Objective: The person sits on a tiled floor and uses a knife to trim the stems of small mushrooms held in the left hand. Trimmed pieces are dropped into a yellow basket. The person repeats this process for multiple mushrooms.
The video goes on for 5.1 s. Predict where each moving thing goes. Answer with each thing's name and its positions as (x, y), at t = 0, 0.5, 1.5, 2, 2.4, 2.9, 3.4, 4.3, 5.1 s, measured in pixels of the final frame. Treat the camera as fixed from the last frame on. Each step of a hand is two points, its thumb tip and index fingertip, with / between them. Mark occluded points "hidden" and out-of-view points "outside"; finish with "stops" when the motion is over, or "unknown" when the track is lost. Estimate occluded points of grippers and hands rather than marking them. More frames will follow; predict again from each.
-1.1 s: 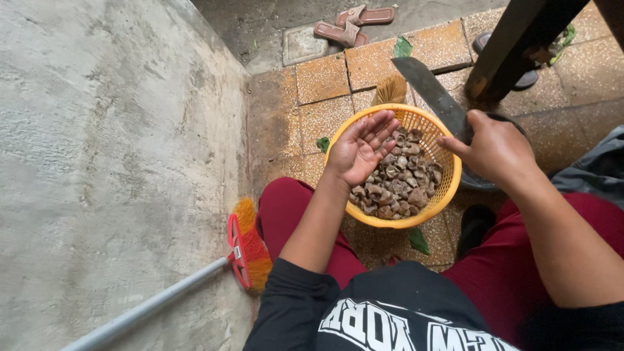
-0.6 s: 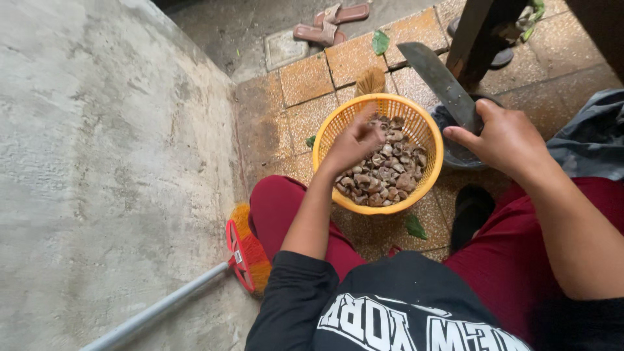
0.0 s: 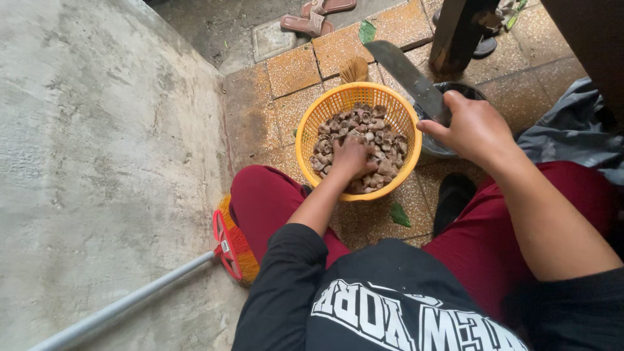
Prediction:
large dark-bladed knife: (414, 86) (418, 74) (355, 70) (351, 69) (335, 94) (357, 70) (343, 82) (357, 74) (340, 85)
elongated gray-brown mushroom piece: hidden hidden (349, 110) (353, 102) (327, 108) (347, 104) (328, 95) (356, 114) (346, 107)
left hand: (376, 166)/(373, 151) (390, 129)/(390, 128) (345, 115)/(344, 96) (350, 109)/(343, 96) (337, 96)/(324, 91) (353, 107)/(342, 96) (337, 90)/(334, 84) (352, 111)/(357, 100) (347, 103)/(349, 94)
right hand: (419, 127)/(449, 112) (417, 116)/(447, 102) (358, 125)/(375, 94) (357, 109)/(363, 95) (345, 123)/(348, 116) (354, 106)/(362, 98) (359, 103)/(372, 108) (355, 121)/(374, 94) (352, 114)/(381, 107)

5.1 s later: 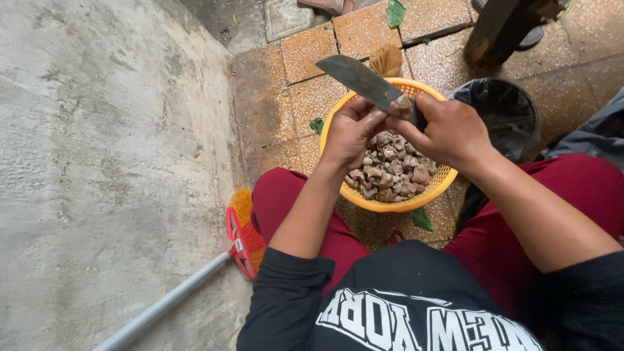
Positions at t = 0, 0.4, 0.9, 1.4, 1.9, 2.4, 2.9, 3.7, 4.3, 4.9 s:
large dark-bladed knife: (378, 92) (397, 82) (457, 43) (461, 53) (481, 54) (467, 53) (461, 50) (455, 60) (445, 67) (446, 75)
elongated gray-brown mushroom piece: (380, 115) (332, 81) hidden hidden hidden hidden hidden hidden hidden hidden
left hand: (382, 110)/(385, 100) (332, 86)/(330, 71) (397, 170)/(409, 151) (419, 176)/(424, 172) (370, 117)/(374, 101) (427, 160)/(428, 160) (415, 158)/(415, 156) (371, 96)/(375, 89) (413, 184)/(420, 181) (419, 158)/(414, 157)
right hand: (391, 127)/(423, 118) (407, 115)/(436, 111) (443, 87)/(475, 79) (445, 92)/(479, 82) (457, 91)/(492, 85) (451, 94)/(486, 83) (451, 98)/(485, 88) (443, 104)/(476, 93) (446, 114)/(478, 100) (446, 114)/(480, 101)

